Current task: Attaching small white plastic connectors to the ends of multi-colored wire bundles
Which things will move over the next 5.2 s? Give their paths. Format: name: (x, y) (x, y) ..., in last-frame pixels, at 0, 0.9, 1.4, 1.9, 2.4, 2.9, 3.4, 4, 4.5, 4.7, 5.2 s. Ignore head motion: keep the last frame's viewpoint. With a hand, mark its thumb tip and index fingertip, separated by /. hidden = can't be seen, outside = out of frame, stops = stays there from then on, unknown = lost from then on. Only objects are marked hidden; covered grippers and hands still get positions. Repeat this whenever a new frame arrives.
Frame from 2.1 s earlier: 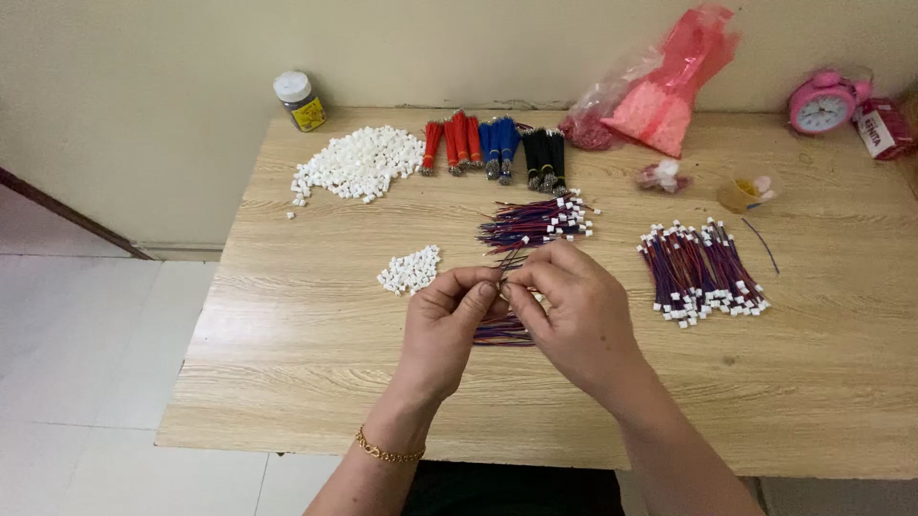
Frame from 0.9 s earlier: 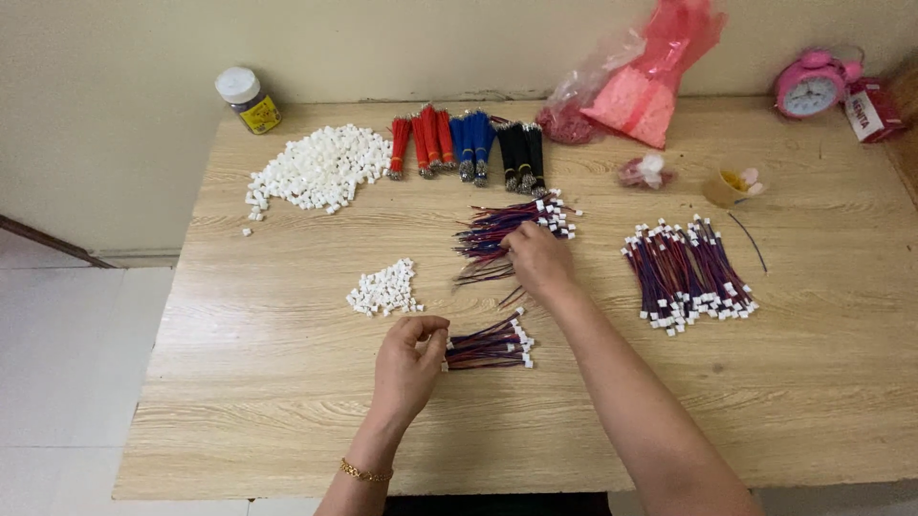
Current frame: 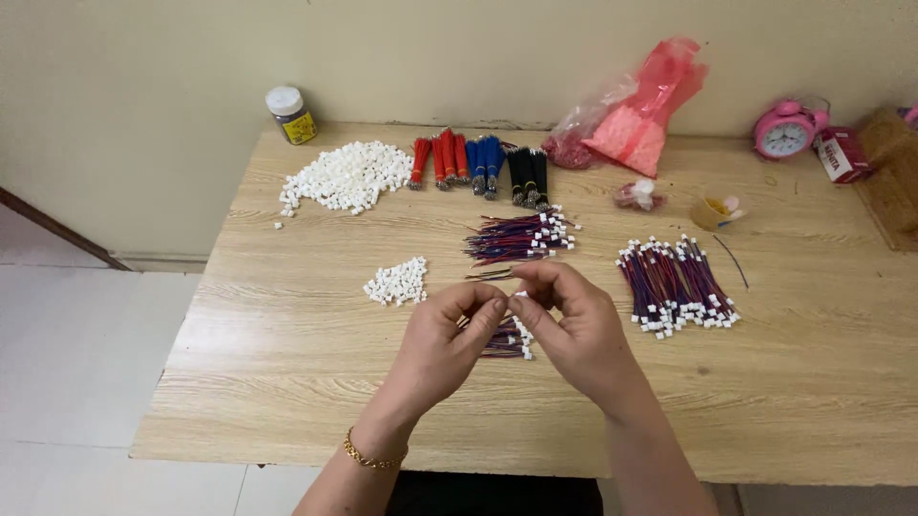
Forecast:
multi-colored wire bundle: (495, 304) (508, 290) stops
small white plastic connector: hidden hidden hidden hidden hidden (372, 285) (361, 288) (449, 290) (466, 310) stops
left hand: (501, 304)/(512, 301) (469, 319)/(474, 324) (462, 312)/(471, 314) (466, 319)/(470, 316) (423, 301)/(424, 286) (371, 288)/(373, 282) (371, 288)/(370, 282) (441, 293)/(456, 282) (456, 308)/(471, 299) (459, 309)/(472, 302) (460, 312)/(472, 307)
right hand: (515, 303)/(515, 271) (483, 313)/(480, 315) (490, 315)/(485, 318) (494, 310)/(485, 300) (486, 310)/(484, 319) (488, 309)/(486, 314) (493, 316)/(490, 320) (487, 310)/(484, 312) (484, 321)/(483, 330) stops

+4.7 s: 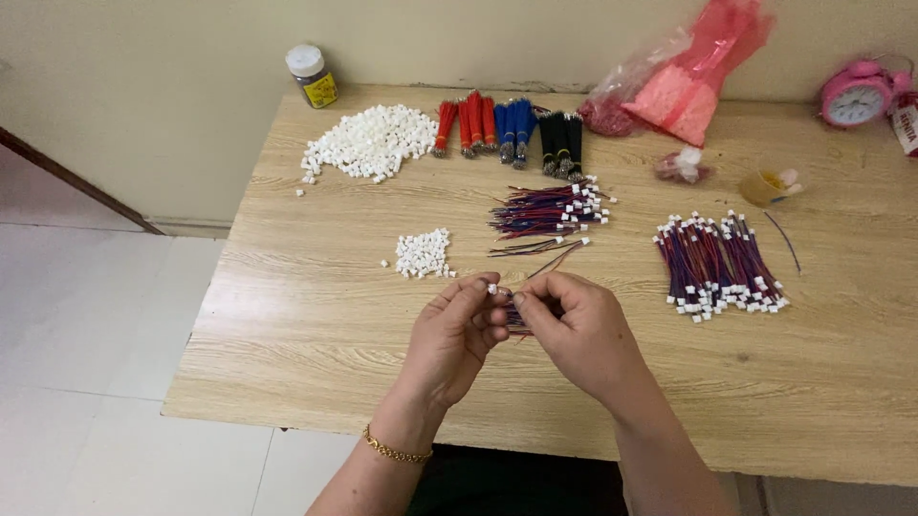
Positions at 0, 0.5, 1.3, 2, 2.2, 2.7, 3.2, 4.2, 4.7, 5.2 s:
right hand: (524, 297)/(521, 306) (518, 302)/(514, 309) (518, 297)/(521, 305) (510, 293)/(511, 304) (515, 281)/(506, 279) (498, 305)/(495, 299) (502, 297)/(506, 301) (508, 295)/(513, 307) (515, 296)/(522, 310) (513, 288)/(520, 294)

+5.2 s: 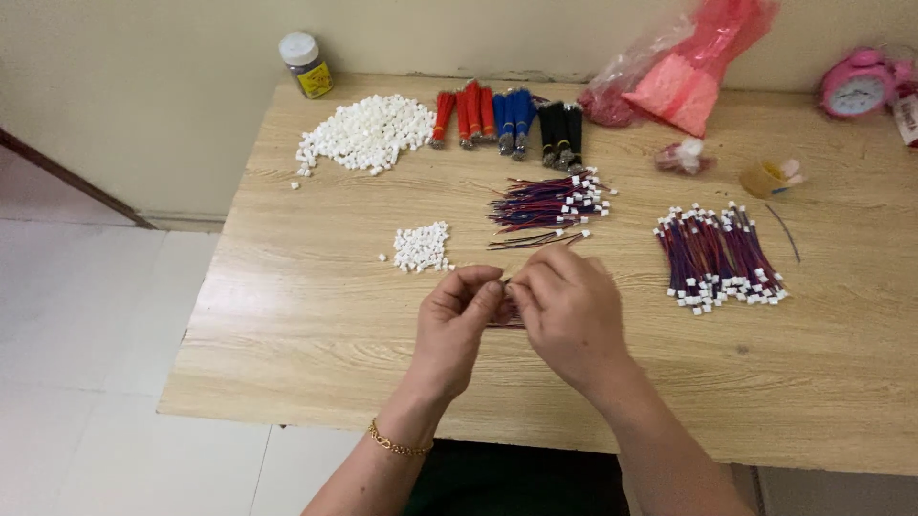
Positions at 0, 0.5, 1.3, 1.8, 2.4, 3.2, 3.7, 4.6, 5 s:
multi-colored wire bundle: (535, 272) (510, 290) hidden hidden hidden hidden hidden hidden hidden
multi-colored wire bundle: (525, 239) (525, 239) (543, 248) (517, 284) (529, 278) (522, 295) (521, 287) (515, 295) (519, 300)
small white plastic connector: (501, 282) (474, 298) hidden hidden hidden hidden hidden hidden hidden
left hand: (496, 287)/(497, 273) (463, 307)/(465, 300) (531, 267)/(528, 234) (540, 294)/(551, 290) (484, 293)/(490, 294) (493, 293)/(497, 291) (483, 286)/(489, 289) stops
right hand: (513, 282)/(520, 288) (592, 248)/(594, 231) (591, 235)/(584, 241) (540, 276)/(535, 271) (569, 257)/(579, 233) (515, 300)/(514, 301) (509, 294)/(509, 281) (497, 299)/(494, 303) (503, 303)/(504, 307)

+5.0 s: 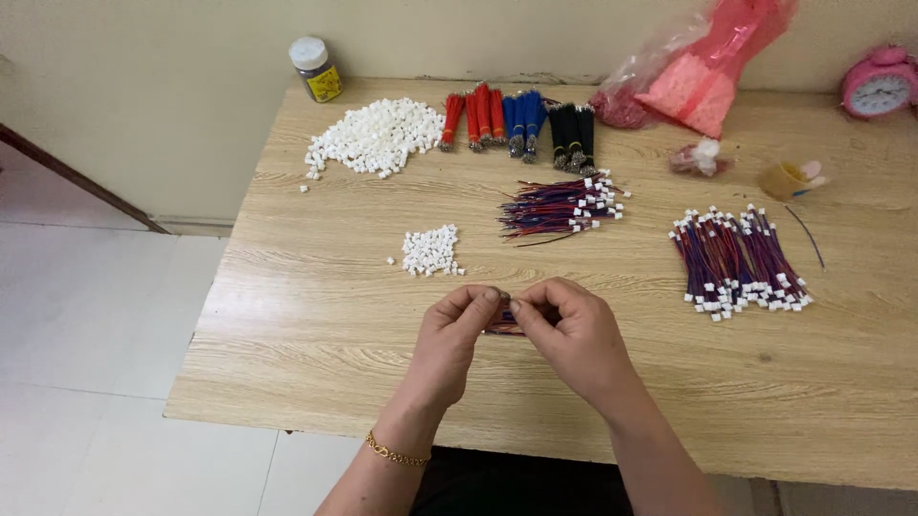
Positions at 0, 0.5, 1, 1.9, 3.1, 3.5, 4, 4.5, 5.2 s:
multi-colored wire bundle: (531, 304) (537, 295) (551, 302) (553, 304) (553, 309) (551, 301) (544, 301) (548, 297) (551, 293)
small white plastic connector: (390, 261) (390, 261) (393, 254) (524, 298) stops
left hand: (494, 292)/(503, 296) (382, 267)/(376, 253) (393, 259)/(390, 264) (513, 289)/(530, 285) (513, 296)/(526, 291) (512, 290)/(524, 286) (506, 289)/(521, 289) (511, 295)/(525, 294) (508, 298)/(522, 294)
right hand: (515, 306)/(516, 310) (531, 312)/(530, 315) (544, 313)/(543, 317) (536, 313)/(535, 315) (540, 307)/(541, 321) (536, 299)/(531, 307) (531, 313)/(527, 311) (543, 319)/(547, 324) (540, 313)/(543, 317)

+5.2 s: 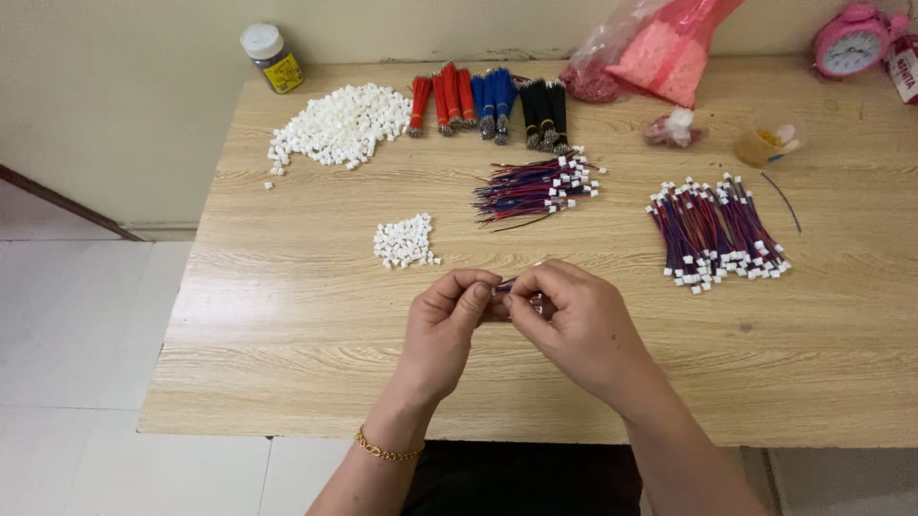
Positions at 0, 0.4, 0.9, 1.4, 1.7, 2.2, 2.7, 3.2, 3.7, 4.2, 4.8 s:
multi-colored wire bundle: (522, 277) (503, 283) (507, 273) (507, 273) hidden hidden hidden hidden hidden hidden hidden
multi-colored wire bundle: hidden hidden (520, 211) (539, 202) (549, 252) (541, 271) (506, 284) (513, 282) (511, 276) (518, 282) (506, 290)
small white plastic connector: (495, 288) (477, 281) (468, 290) hidden hidden hidden hidden hidden hidden hidden hidden
left hand: (480, 285)/(495, 280) (470, 277)/(478, 270) (463, 290)/(468, 278) (473, 248)/(473, 216) (561, 271)/(557, 230) (487, 286)/(498, 287) (500, 292)/(502, 288) (505, 285)/(502, 276) (497, 268)/(502, 272) (496, 273)/(499, 268) (484, 284)/(488, 283)
right hand: (510, 299)/(514, 302) (509, 292)/(508, 283) (547, 220)/(548, 204) (582, 197)/(580, 184) (563, 252)/(553, 236) (599, 259)/(586, 249) (514, 285)/(508, 287) (517, 284)/(513, 287) (513, 278)/(513, 277) (516, 274)/(511, 281) (503, 287)/(495, 282)

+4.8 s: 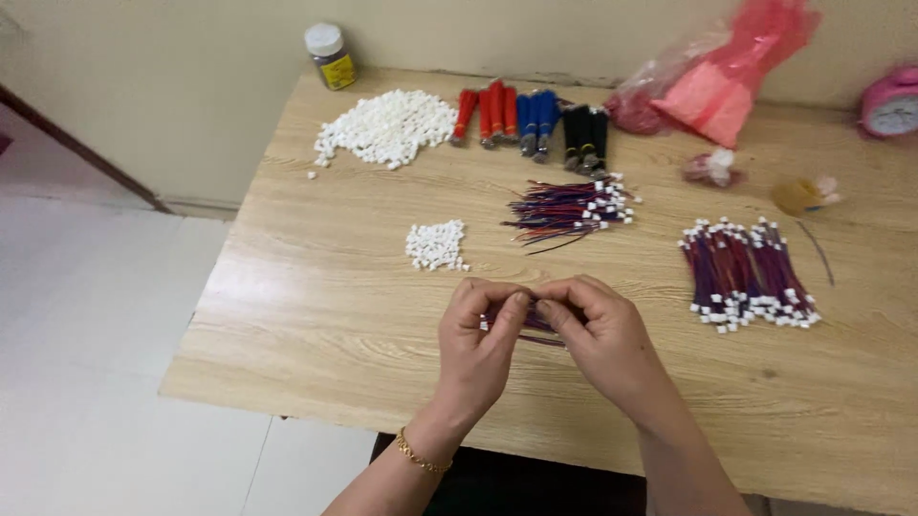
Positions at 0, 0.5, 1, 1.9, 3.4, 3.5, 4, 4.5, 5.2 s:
multi-colored wire bundle: (542, 302) (532, 284) (530, 280) (551, 309) (560, 309) (559, 308) (560, 302) (571, 299) (561, 290)
small white plastic connector: hidden hidden (420, 268) (513, 291) (524, 299) (524, 298) (527, 295) (537, 287) (532, 277)
left hand: (521, 294)/(526, 293) (419, 279)/(403, 269) (423, 269)/(413, 268) (509, 296)/(516, 280) (522, 306)/(528, 292) (521, 305)/(529, 294) (524, 301)/(529, 289) (534, 293)/(541, 280) (527, 281)/(537, 268)
right hand: (539, 299)/(532, 293) (519, 279)/(519, 285) (518, 277)/(514, 282) (538, 305)/(538, 314) (553, 308)/(552, 318) (553, 308)/(553, 319) (554, 299)/(554, 312) (563, 293)/(564, 305) (553, 287)/(543, 280)

